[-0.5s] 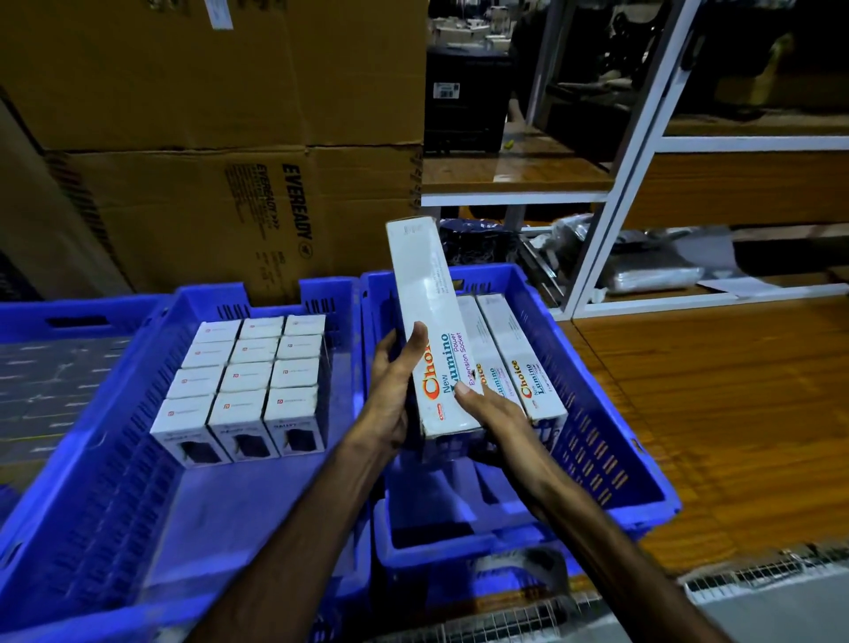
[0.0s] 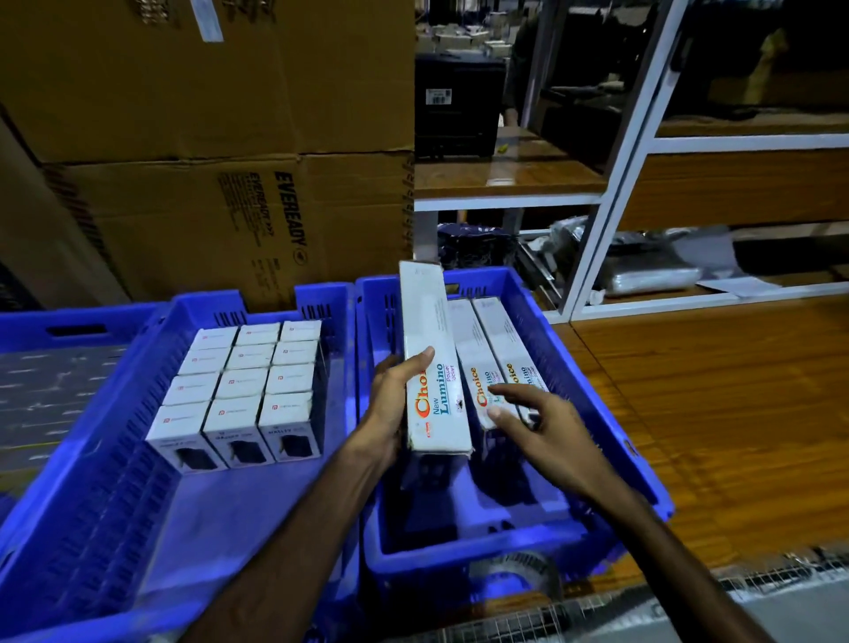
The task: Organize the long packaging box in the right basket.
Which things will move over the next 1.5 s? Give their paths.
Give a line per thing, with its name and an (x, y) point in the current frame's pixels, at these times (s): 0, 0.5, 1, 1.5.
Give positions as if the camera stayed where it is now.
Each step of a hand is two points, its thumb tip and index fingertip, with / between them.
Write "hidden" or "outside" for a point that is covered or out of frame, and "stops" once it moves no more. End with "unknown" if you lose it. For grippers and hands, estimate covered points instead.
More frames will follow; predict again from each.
right hand: (488, 405)/(485, 389) (527, 415)/(557, 355) (534, 442)/(547, 362) (549, 418)/(554, 379)

